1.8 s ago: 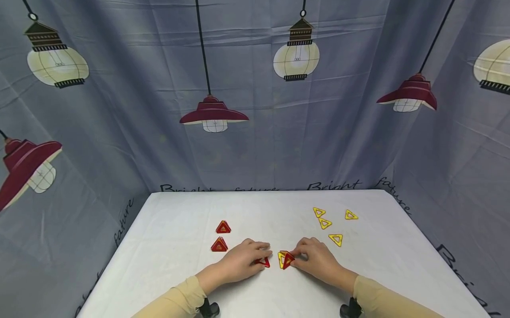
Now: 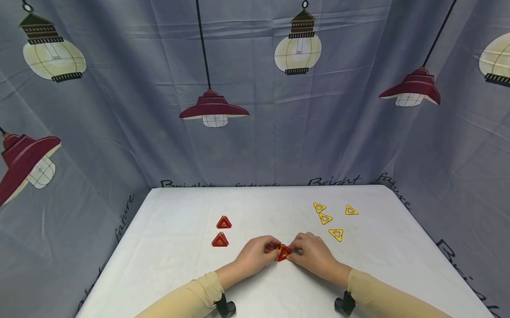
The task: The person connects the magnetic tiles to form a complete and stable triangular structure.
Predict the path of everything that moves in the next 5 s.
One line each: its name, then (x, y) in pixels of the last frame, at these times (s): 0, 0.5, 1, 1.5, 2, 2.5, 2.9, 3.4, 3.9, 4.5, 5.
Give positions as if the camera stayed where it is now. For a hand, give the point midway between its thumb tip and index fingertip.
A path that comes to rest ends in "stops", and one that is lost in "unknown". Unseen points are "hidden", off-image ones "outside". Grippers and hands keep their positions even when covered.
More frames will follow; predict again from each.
red and yellow magnetic tile pyramid: (284, 253) (284, 253) (282, 253) (282, 253) (281, 253) (274, 242) (271, 231) (268, 221) stops
left hand: (285, 250) (286, 250) (286, 251) (286, 253) (283, 252) (274, 244) (272, 234) (268, 223) (268, 220) (266, 220) (280, 236)
right hand: (292, 257) (292, 257) (291, 256) (290, 256) (291, 256) (284, 247) (281, 237) (278, 226) (278, 224) (281, 226) (301, 223)

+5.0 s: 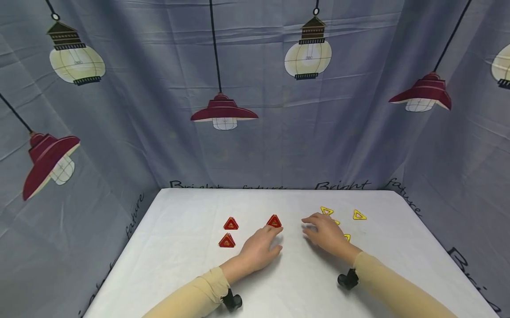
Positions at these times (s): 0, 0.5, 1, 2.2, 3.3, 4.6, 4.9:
yellow and red triangular magnetic tile: (347, 237) (347, 237) (347, 237) (344, 238) (339, 249) (263, 257) (264, 256)
left hand: (287, 239) (313, 259) (335, 263) (355, 253) (348, 268) (274, 277) (273, 277)
right hand: (308, 226) (343, 222) (364, 225) (367, 224) stops

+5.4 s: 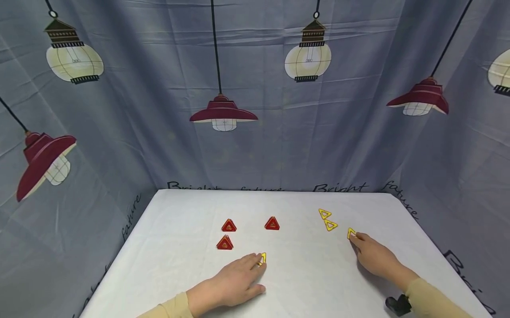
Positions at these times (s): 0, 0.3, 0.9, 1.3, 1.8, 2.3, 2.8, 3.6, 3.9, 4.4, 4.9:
yellow and red triangular magnetic tile: (262, 259) (263, 259) (261, 258) (269, 261) (270, 261) (270, 261) (272, 260) (273, 257) stops
yellow and red triangular magnetic tile: (351, 233) (337, 244) (309, 250) (298, 254) (293, 260) (295, 260) (294, 260) (289, 260) (285, 260) stops
left hand: (270, 278) (269, 271) (269, 260) (276, 264) (278, 264) (279, 264) stops
right hand: (359, 243) (345, 255) (317, 262) (305, 267) (300, 268) (300, 261) (299, 261) (293, 262) (289, 263) stops

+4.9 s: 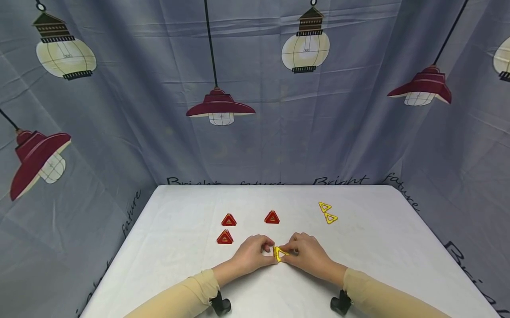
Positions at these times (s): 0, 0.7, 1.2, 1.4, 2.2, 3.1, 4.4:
yellow and red triangular magnetic tile: (331, 218) (331, 218) (331, 218) (329, 219) (330, 219) (317, 236) (316, 234)
right hand: (286, 256) (286, 255) (315, 234) (332, 224) (337, 221) (321, 238) (320, 237)

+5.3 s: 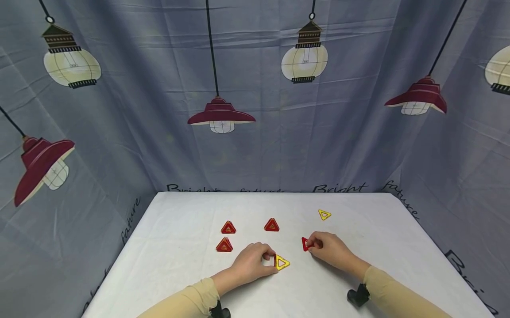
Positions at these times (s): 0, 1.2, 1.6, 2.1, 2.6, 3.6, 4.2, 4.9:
yellow and red triangular magnetic tile: (306, 244) (311, 247) (312, 247) (314, 245) (316, 243) (290, 249) (286, 253) (287, 254)
right hand: (314, 249) (317, 248) (318, 250) (318, 249) (317, 247) (295, 252) (290, 255) (291, 256)

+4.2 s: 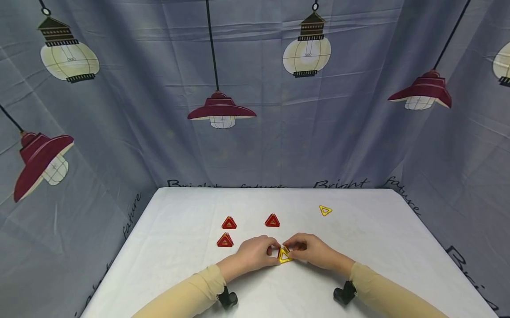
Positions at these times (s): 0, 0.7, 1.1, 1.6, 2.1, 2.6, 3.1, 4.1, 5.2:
right hand: (291, 251) (292, 252) (291, 252) (292, 253) (295, 257) (294, 252) (292, 249) (333, 211) (329, 214)

